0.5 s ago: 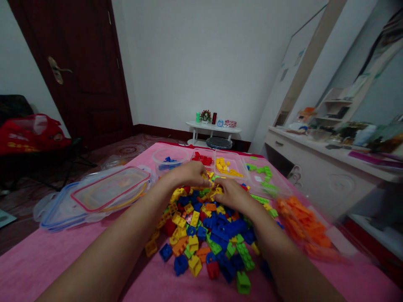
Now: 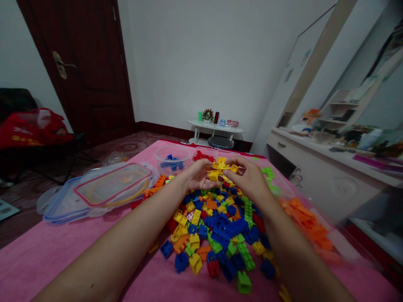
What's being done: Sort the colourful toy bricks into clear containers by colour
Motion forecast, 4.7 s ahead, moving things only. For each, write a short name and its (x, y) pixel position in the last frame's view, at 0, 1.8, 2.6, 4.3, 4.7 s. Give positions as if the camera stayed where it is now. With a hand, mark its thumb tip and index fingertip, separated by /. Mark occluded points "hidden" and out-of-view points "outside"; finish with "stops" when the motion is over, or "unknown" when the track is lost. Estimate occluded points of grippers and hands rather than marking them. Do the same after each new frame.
handful of yellow bricks: (217, 172) (231, 166) hidden hidden hidden
right hand: (227, 171)/(226, 165) (247, 175)/(245, 174) (233, 192)/(231, 191) (213, 169)/(214, 165) (226, 171)/(224, 171)

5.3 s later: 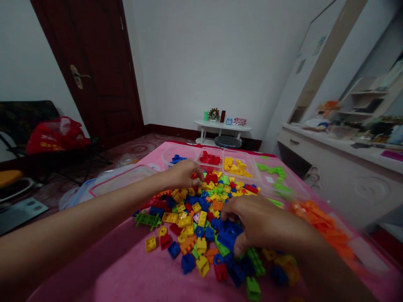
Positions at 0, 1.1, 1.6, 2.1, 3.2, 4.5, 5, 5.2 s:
handful of blue bricks: (229, 237) (225, 211) (219, 189) hidden hidden hidden hidden hidden
handful of blue bricks: hidden hidden hidden hidden hidden (203, 201) (204, 193) (214, 190)
left hand: (200, 183)/(203, 182) (211, 190)/(205, 194) unknown
right hand: (237, 254)/(224, 219) (232, 218)/(230, 214) (227, 181)/(226, 178) (229, 175)/(225, 177) (220, 183)/(217, 186) (235, 220)/(231, 206) (243, 188)/(232, 185) (237, 181)/(229, 174)

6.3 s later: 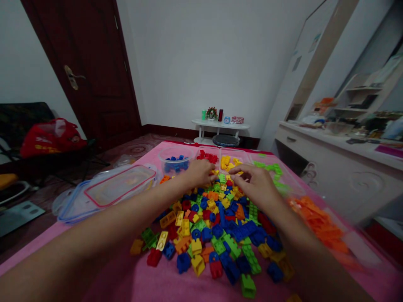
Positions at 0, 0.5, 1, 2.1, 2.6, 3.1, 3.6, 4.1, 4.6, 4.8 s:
handful of red bricks: hidden hidden hidden (186, 195) (186, 202) (216, 187) (202, 144) hidden hidden hidden
left hand: (216, 175)/(213, 170) (214, 178)/(215, 178) (218, 166)/(214, 176) (184, 204)/(190, 202) (183, 205)/(186, 205) (216, 176)/(226, 178) (204, 135)/(208, 138) (194, 171)/(198, 171) (195, 173)/(201, 174) (200, 201)/(210, 205)
right hand: (235, 176)/(229, 174) (234, 177)/(227, 177) (233, 188)/(224, 182) (225, 183)/(220, 180) (224, 184)/(219, 180) (222, 176)/(220, 168) (240, 163)/(238, 160) (232, 173)/(228, 173) (238, 218)/(233, 216) (234, 217)/(229, 212)

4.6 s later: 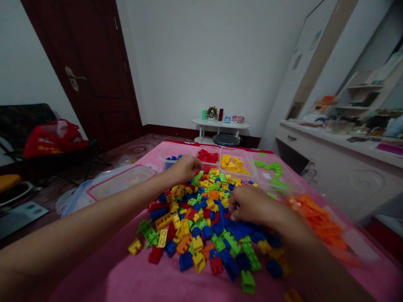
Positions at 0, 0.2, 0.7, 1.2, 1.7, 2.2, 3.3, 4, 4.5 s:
handful of red bricks: hidden hidden hidden (221, 172) (222, 182) (230, 192) (203, 148) hidden hidden
left hand: (195, 173)/(201, 173) (201, 200)/(210, 204) (206, 209)/(214, 213) (219, 171)/(218, 164) (223, 175)/(222, 173) (227, 176)/(236, 180) (211, 134)/(210, 137) (222, 207)/(229, 200) (221, 199)/(226, 194)
right hand: (238, 216)/(233, 214) (234, 215)/(230, 211) (239, 211)/(235, 210) (271, 197)/(266, 197) (269, 205)/(264, 202) (257, 181)/(254, 177) (243, 169)/(243, 173) (250, 199)/(244, 191) (239, 208)/(236, 207)

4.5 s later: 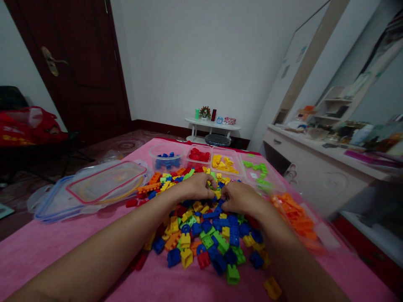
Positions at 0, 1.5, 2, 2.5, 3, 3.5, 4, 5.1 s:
left hand: (211, 196)/(216, 191) (192, 200)/(201, 191) (191, 197)/(197, 195) (195, 207)/(200, 200) (192, 197)/(195, 189) (188, 192)/(195, 187) (192, 197)/(197, 193) (188, 135)/(186, 138)
right hand: (227, 205)/(225, 203) (234, 200)/(228, 192) (236, 185)/(230, 186) (228, 196)/(222, 187) (229, 195)/(224, 189) (226, 193)/(221, 187) (223, 201)/(220, 195) (221, 171)/(219, 168)

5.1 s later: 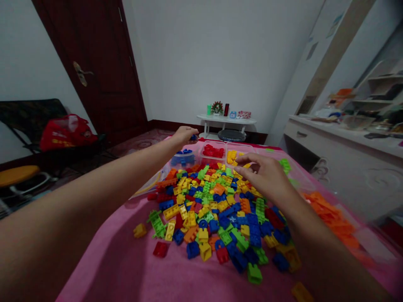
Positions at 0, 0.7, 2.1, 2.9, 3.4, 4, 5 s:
left hand: (202, 131)/(200, 134) (220, 134)/(224, 138) (199, 129)/(203, 130) (179, 181)/(184, 171) (203, 170)/(209, 166) (193, 166)/(194, 162) (229, 179)/(230, 175)
right hand: (238, 167)/(236, 163) (146, 238)/(141, 224) (193, 193)/(197, 189) (227, 191)/(224, 190) (220, 179)/(221, 162) (315, 183)/(316, 184) (256, 184)/(248, 177)

